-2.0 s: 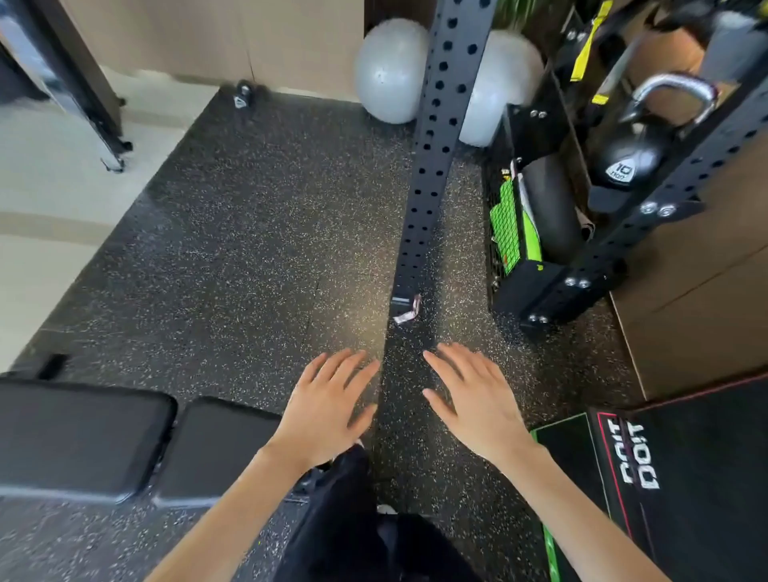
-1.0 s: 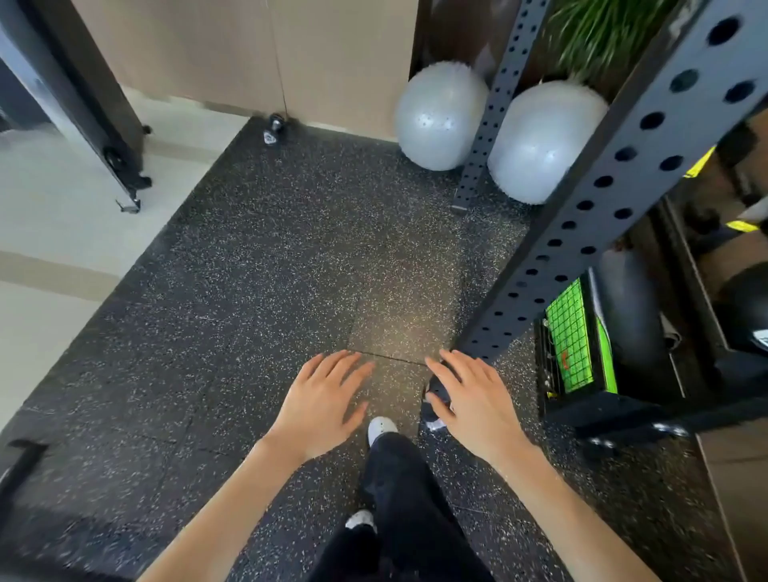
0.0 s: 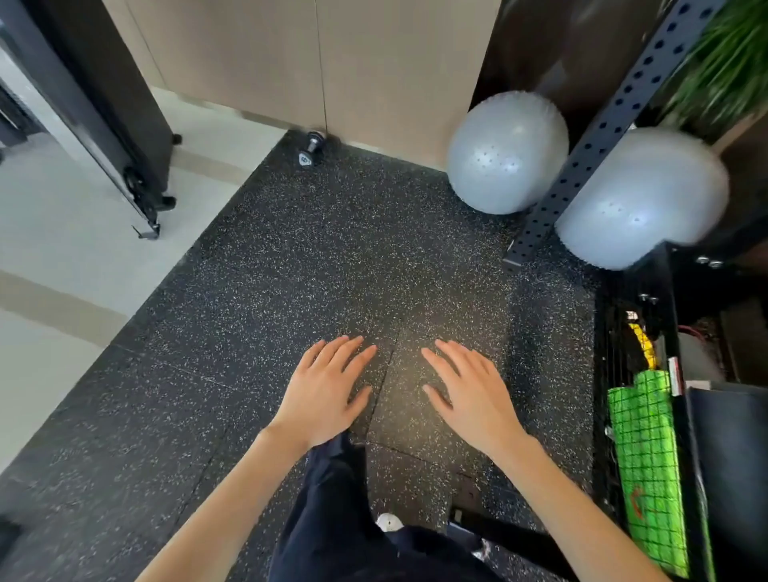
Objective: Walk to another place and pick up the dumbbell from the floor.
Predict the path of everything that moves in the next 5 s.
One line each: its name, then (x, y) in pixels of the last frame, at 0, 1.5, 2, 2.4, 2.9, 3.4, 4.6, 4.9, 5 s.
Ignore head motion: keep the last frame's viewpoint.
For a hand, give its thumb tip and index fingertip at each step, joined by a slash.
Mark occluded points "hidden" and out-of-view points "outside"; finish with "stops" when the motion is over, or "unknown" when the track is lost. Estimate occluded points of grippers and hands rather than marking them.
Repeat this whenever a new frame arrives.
left hand: (366, 391)/(368, 350) (315, 79)/(313, 64) (304, 66)/(304, 55) (285, 13)/(284, 2) (279, 10)/(277, 4) (283, 36)/(283, 34) (296, 145)/(297, 145) (291, 138)/(292, 138) (288, 130)/(288, 132)
right hand: (424, 383)/(425, 347) (350, 79)/(351, 68) (339, 61)/(339, 53) (316, 14)/(316, 7) (306, 6)/(305, 2) (299, 33)/(297, 33) (303, 149)/(307, 150) (304, 145)/(307, 146) (304, 139)/(308, 139)

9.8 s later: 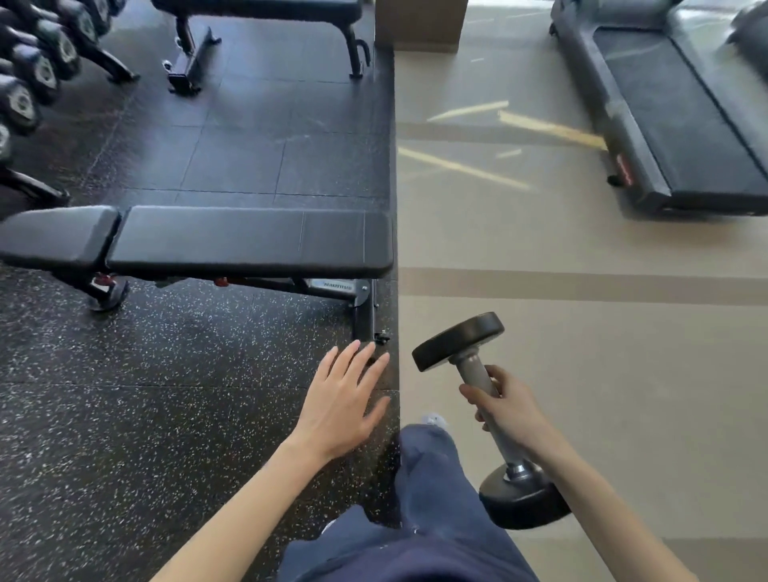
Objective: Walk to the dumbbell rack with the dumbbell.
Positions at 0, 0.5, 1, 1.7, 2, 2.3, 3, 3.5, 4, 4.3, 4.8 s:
small black dumbbell with chrome handle: (490, 410) (544, 258) (516, 151) (489, 61) (484, 6) outside outside outside outside outside outside
left hand: (385, 397)/(381, 356) (455, 248)/(445, 224) (445, 139)/(435, 127) (433, 63)/(422, 65) (438, 9)/(427, 12) outside outside outside outside outside outside
right hand: (460, 386)/(470, 375) (517, 244)/(523, 238) (493, 140)/(496, 140) (470, 57)/(471, 57) (467, 2)/(469, 2) outside outside outside outside outside outside

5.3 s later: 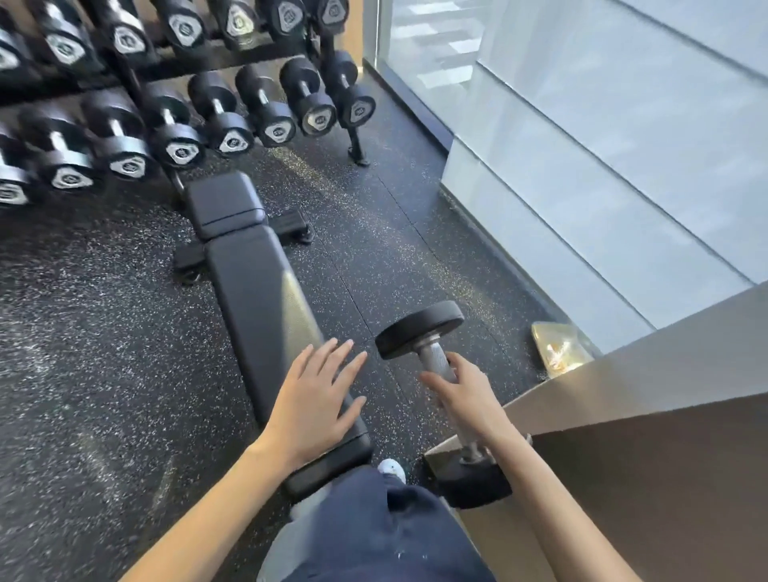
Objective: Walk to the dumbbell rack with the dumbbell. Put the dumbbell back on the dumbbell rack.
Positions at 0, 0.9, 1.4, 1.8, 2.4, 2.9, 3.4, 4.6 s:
small black dumbbell with chrome handle: (449, 396) (481, 291) (446, 189) (433, 130) (448, 45) outside outside outside
left hand: (359, 396)/(354, 361) (411, 275)/(408, 252) (382, 161)/(384, 147) (371, 125)/(369, 119) (396, 49)/(390, 46) outside outside outside
right hand: (420, 373)/(428, 364) (461, 270)/(466, 272) (432, 184)/(440, 182) (418, 127)/(424, 125) (430, 46)/(432, 43) outside outside outside

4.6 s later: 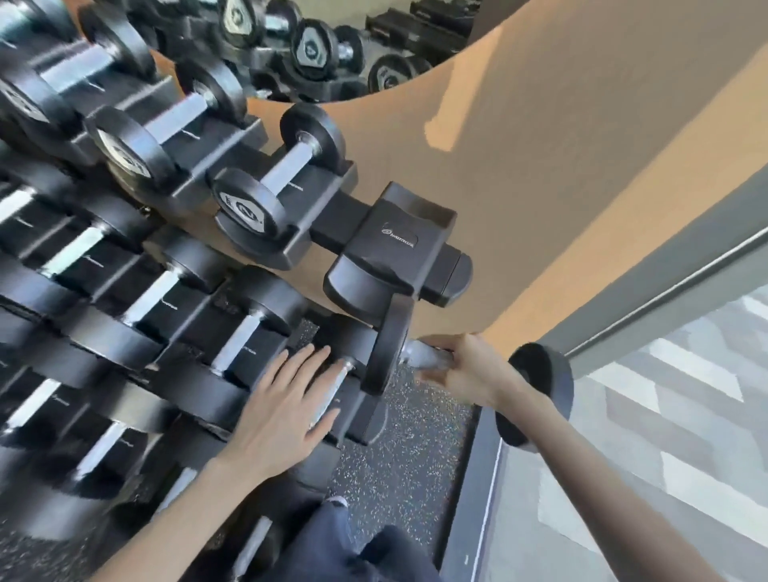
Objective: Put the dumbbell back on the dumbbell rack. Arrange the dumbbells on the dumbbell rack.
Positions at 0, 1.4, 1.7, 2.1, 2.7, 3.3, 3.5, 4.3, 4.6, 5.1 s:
small black dumbbell with chrome handle: (462, 366) (406, 221) (407, 225) (402, 227) (402, 227) (402, 227) (402, 227) (401, 224) (403, 227) (396, 223)
left hand: (335, 406)/(333, 369) (378, 319)/(348, 305) (372, 319)/(350, 299) (327, 354)/(331, 320) (314, 463)/(327, 407) outside/(225, 504) (221, 497)/(247, 433) (343, 262)/(349, 236) (351, 251)/(360, 238) (347, 238)/(362, 231)
right hand: (412, 373)/(412, 342) (389, 254)/(379, 242) (389, 256)/(377, 233) (431, 324)/(430, 290) (409, 502)/(426, 447) outside/(367, 526) (350, 520)/(374, 460) (359, 254)/(374, 245) (376, 254)/(382, 245) (363, 249)/(376, 237)

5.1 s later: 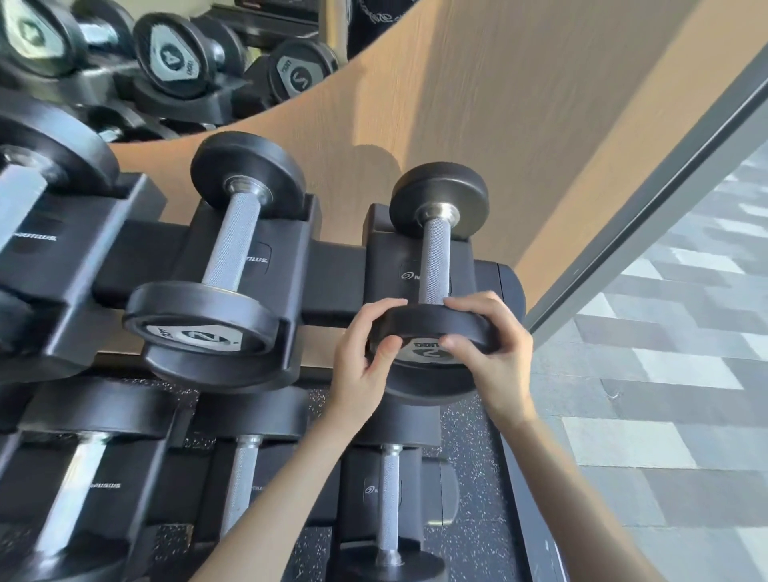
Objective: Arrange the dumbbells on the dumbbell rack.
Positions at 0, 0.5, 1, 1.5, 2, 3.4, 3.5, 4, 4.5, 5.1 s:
left hand: (399, 321)/(404, 297) (438, 337)/(436, 305) (291, 516)/(282, 429) outside (90, 434)/(86, 359) (177, 306)/(193, 278) (173, 306)/(188, 277) (108, 359)/(117, 308) outside outside
right hand: (435, 330)/(442, 303) (469, 330)/(459, 313) (440, 504)/(475, 425) outside (224, 461)/(254, 389) (223, 298)/(225, 305) (224, 295)/(224, 303) (206, 324)/(250, 290) outside/(3, 485) outside

